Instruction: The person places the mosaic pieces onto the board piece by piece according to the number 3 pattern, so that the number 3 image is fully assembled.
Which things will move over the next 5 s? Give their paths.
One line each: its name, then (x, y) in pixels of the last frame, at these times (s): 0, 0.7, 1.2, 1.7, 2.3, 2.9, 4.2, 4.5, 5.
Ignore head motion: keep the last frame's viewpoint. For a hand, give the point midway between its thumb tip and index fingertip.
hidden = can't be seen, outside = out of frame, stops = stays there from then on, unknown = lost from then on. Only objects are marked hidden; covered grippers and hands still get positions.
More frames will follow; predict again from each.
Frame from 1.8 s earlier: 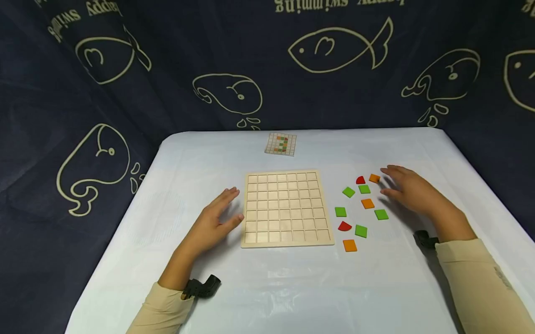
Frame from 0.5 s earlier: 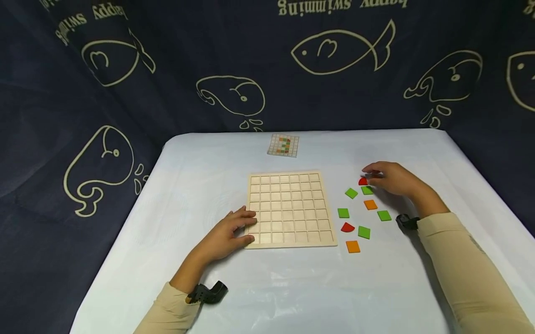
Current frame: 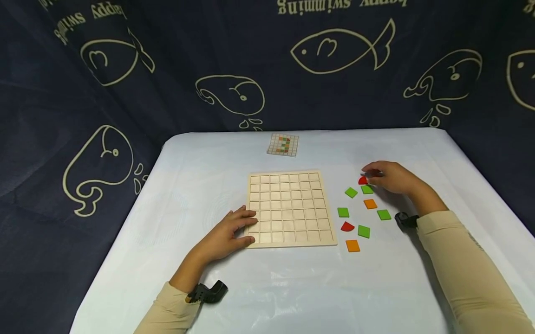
orange square tile: hidden (377, 178) (378, 178) (377, 179) (376, 179) (374, 176) (334, 167) (321, 167) (301, 171)
right hand: (367, 177) (378, 177) (379, 179) (380, 179) (378, 180) (375, 177) (336, 166) (323, 167) (303, 170)

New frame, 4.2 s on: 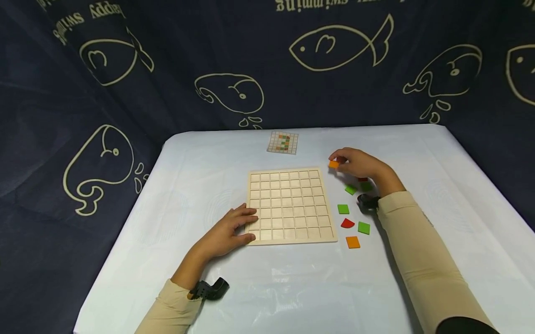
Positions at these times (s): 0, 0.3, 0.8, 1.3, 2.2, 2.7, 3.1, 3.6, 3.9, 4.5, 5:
orange square tile: (334, 164) (321, 164) (301, 168) (284, 173) (275, 183) stops
right hand: (335, 164) (322, 164) (302, 168) (284, 173) (274, 183) (273, 184) (273, 184) (275, 182) (280, 178) (303, 172) (329, 172)

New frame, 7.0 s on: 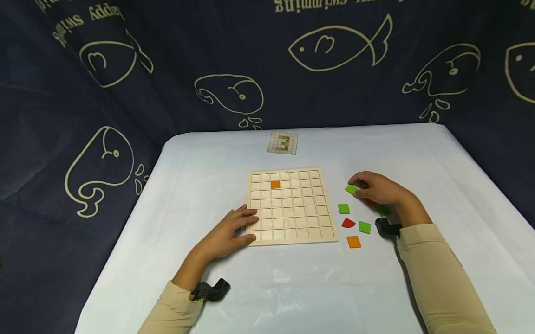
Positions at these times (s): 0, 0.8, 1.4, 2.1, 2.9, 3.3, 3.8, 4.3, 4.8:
green square tile: (351, 188) (350, 189) (351, 188) (352, 188) (341, 182) (330, 179) (312, 179) (301, 177) (290, 180)
right hand: (354, 189) (351, 192) (351, 190) (353, 189) (343, 183) (332, 180) (313, 178) (300, 178) (290, 180)

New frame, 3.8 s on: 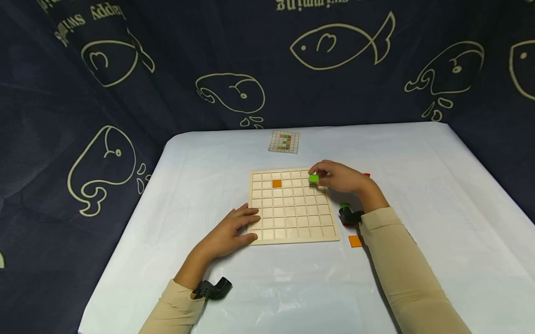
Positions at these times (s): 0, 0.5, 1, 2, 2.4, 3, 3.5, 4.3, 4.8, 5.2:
green square tile: (313, 178) (302, 177) (292, 180) (288, 182) stops
right hand: (315, 178) (302, 177) (292, 179) (287, 184) (287, 185) (286, 184) (292, 178) (338, 169) (363, 172) (367, 175)

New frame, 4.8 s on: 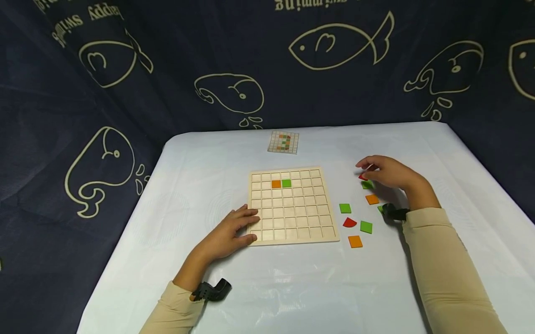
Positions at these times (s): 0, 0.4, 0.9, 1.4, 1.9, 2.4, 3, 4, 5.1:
red quarter-circle tile: (363, 176) (363, 176) (363, 176) (363, 174) (363, 174) (362, 173) (360, 172) (359, 171) (328, 167)
right hand: (362, 172) (366, 175) (365, 177) (365, 175) (365, 174) (364, 173) (362, 173) (361, 171) (328, 168)

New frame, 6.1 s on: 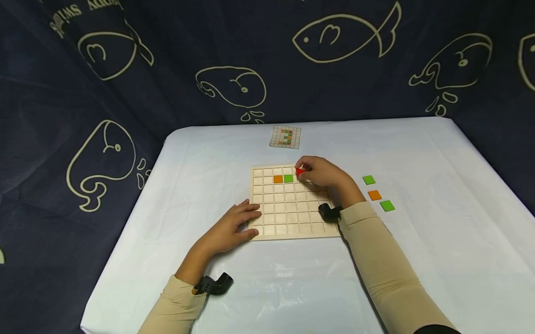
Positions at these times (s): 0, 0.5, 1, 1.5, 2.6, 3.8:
right hand: (298, 173) (296, 177) (296, 179) (299, 173) (357, 170) (370, 182)

